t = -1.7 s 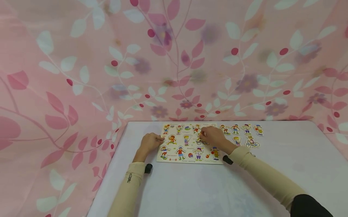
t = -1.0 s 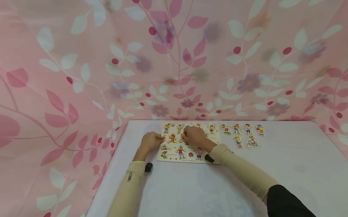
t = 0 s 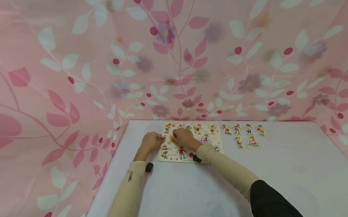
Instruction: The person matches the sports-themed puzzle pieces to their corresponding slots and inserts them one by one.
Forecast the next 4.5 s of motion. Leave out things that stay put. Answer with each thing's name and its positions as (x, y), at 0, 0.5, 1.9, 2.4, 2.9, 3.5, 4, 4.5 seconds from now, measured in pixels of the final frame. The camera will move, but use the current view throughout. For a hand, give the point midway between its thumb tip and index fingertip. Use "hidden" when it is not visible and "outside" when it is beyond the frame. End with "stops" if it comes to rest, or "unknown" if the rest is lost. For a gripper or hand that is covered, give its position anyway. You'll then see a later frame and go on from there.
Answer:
right hand: (172, 139) (172, 140) (190, 138) (201, 139) (216, 140) (230, 141) (237, 143) (239, 143)

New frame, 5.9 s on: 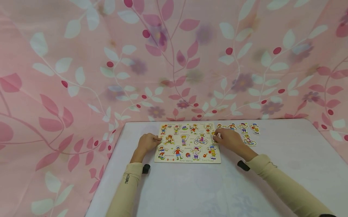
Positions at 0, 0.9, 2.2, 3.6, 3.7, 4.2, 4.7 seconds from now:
blond child in purple puzzle piece: (215, 137) (198, 139) (184, 140) stops
right hand: (213, 138) (196, 139) (182, 140) (199, 137) (201, 136) (213, 137) (224, 138)

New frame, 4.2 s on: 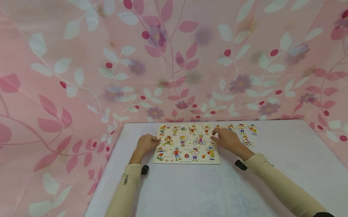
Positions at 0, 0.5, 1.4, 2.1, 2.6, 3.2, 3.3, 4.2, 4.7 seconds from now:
cyclist puzzle piece: (247, 142) (247, 142) (247, 142) (246, 142) (246, 142) (243, 141) (242, 140) (226, 140) (215, 139)
right hand: (211, 138) (223, 139) (240, 141) (246, 143) (246, 144) (244, 142) (242, 141) (226, 141) (215, 141)

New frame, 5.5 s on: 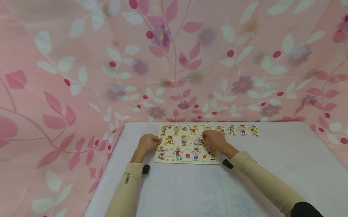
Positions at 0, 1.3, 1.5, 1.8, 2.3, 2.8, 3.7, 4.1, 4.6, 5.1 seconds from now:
skateboarder puzzle piece: (221, 129) (221, 129) (221, 129) (221, 129) (221, 129) (221, 129) (221, 129) (215, 131) (204, 136) (193, 139)
right hand: (202, 141) (204, 139) (207, 137) (211, 134) (216, 131) (220, 130) (221, 130) (215, 132) (204, 136) (191, 140)

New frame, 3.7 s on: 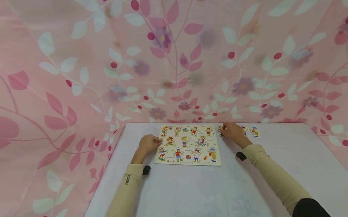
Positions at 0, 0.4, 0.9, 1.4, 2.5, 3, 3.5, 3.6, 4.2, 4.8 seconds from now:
skateboarder puzzle piece: (221, 130) (216, 133) (204, 137) (193, 141) (168, 151) (163, 153) stops
right hand: (222, 131) (216, 133) (204, 138) (192, 141) (168, 150) (163, 152) (161, 153) (162, 153) (164, 152) (180, 146)

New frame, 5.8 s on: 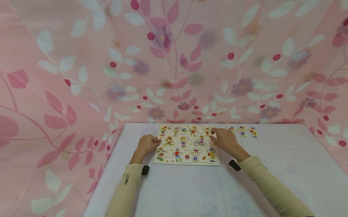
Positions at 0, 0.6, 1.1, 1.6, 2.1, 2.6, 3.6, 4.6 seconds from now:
roller skater puzzle piece: (232, 130) (231, 131) (231, 131) (231, 131) (231, 131) (226, 131) (203, 141) (180, 151)
right hand: (210, 137) (223, 130) (231, 129) (232, 132) (232, 132) (227, 132) (202, 142) (181, 151)

